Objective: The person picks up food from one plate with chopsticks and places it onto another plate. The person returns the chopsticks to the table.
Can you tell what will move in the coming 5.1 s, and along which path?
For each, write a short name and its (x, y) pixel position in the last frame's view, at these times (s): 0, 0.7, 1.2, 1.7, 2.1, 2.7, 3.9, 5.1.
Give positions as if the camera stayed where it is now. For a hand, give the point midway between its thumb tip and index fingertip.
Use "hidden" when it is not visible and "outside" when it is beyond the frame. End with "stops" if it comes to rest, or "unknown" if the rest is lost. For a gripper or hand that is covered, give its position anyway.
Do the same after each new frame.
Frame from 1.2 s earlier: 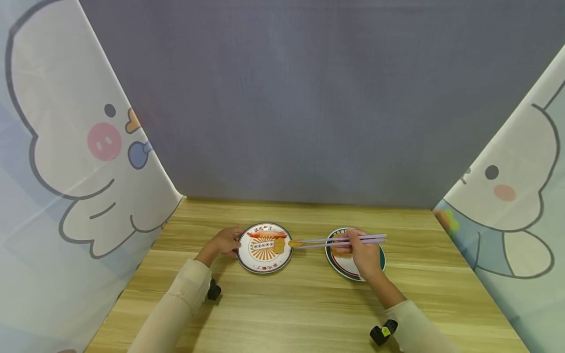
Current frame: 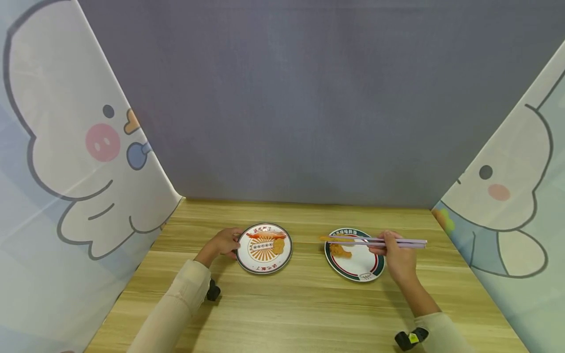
purple chopsticks: (380, 242) (398, 248) (406, 251) (405, 253) (402, 250) (375, 241) (334, 240) (312, 242)
golden chicken nugget: (328, 238) (346, 242) (354, 247) stops
right hand: (386, 237) (408, 244) (415, 248) (413, 248) (409, 244) (384, 236) (342, 236) (319, 238)

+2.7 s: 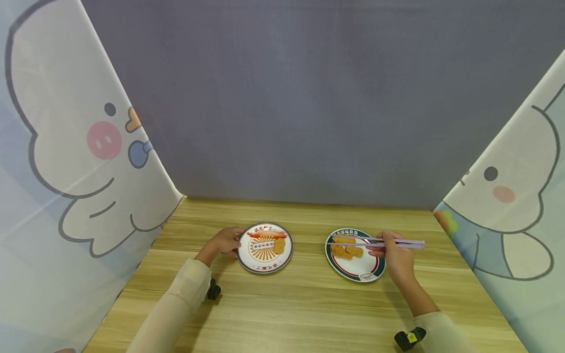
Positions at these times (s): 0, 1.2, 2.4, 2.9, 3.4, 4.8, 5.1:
purple chopsticks: (376, 242) (335, 241) (313, 242) (309, 246) (308, 246) (323, 243) (328, 244)
right hand: (385, 237) (343, 237) (319, 238) (313, 242) (312, 242) (330, 238) (335, 239)

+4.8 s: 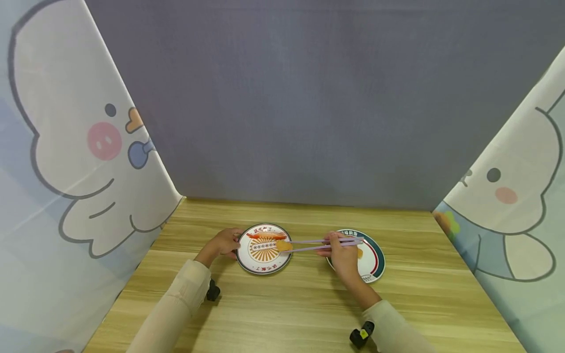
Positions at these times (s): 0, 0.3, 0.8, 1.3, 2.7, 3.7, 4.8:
purple chopsticks: (322, 244) (328, 245) (340, 245) (355, 248) (393, 258) (399, 260) (374, 246)
golden chicken nugget: (284, 246) (289, 246) (299, 247) (311, 248) (340, 262) (346, 265) (346, 266)
right hand: (329, 239) (335, 240) (348, 240) (364, 242) (400, 253) (406, 255) (380, 239)

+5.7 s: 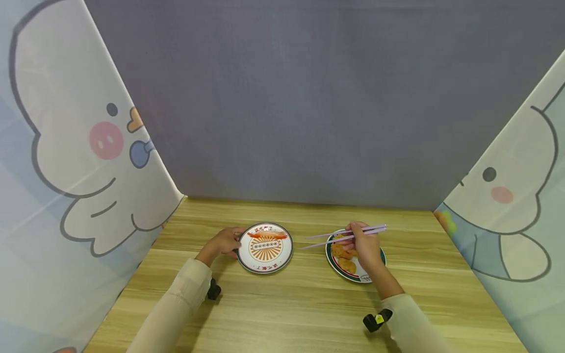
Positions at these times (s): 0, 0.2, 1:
purple chopsticks: (346, 234) (337, 234) (313, 231)
right hand: (351, 228) (343, 228) (317, 225)

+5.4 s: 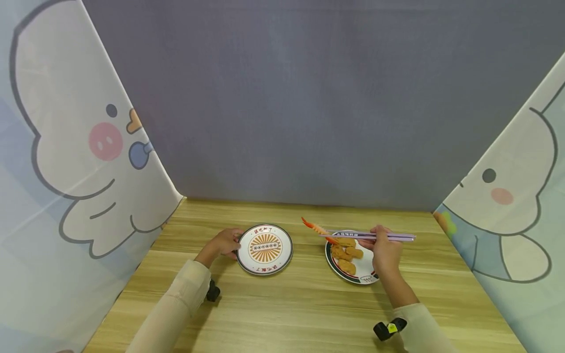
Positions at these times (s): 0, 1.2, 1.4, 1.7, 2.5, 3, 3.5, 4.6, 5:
purple chopsticks: (368, 235) (406, 252) (409, 255) (414, 260) (417, 262) (413, 253) (392, 246) (319, 272) (313, 282)
orange shrimp: (319, 230) (356, 239) (361, 240) (364, 245) (367, 251) stops
right hand: (379, 231) (419, 248) (425, 251) (429, 257) (431, 258) (419, 248) (391, 241) (311, 278) (308, 292)

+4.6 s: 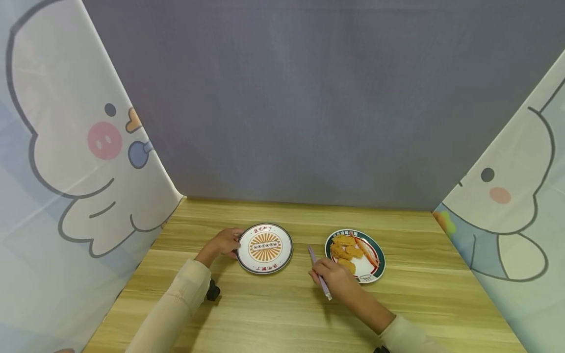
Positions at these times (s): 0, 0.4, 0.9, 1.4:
purple chopsticks: (319, 272) (314, 281) (309, 291) (310, 291)
right hand: (311, 277) (308, 291) (310, 302) (307, 300)

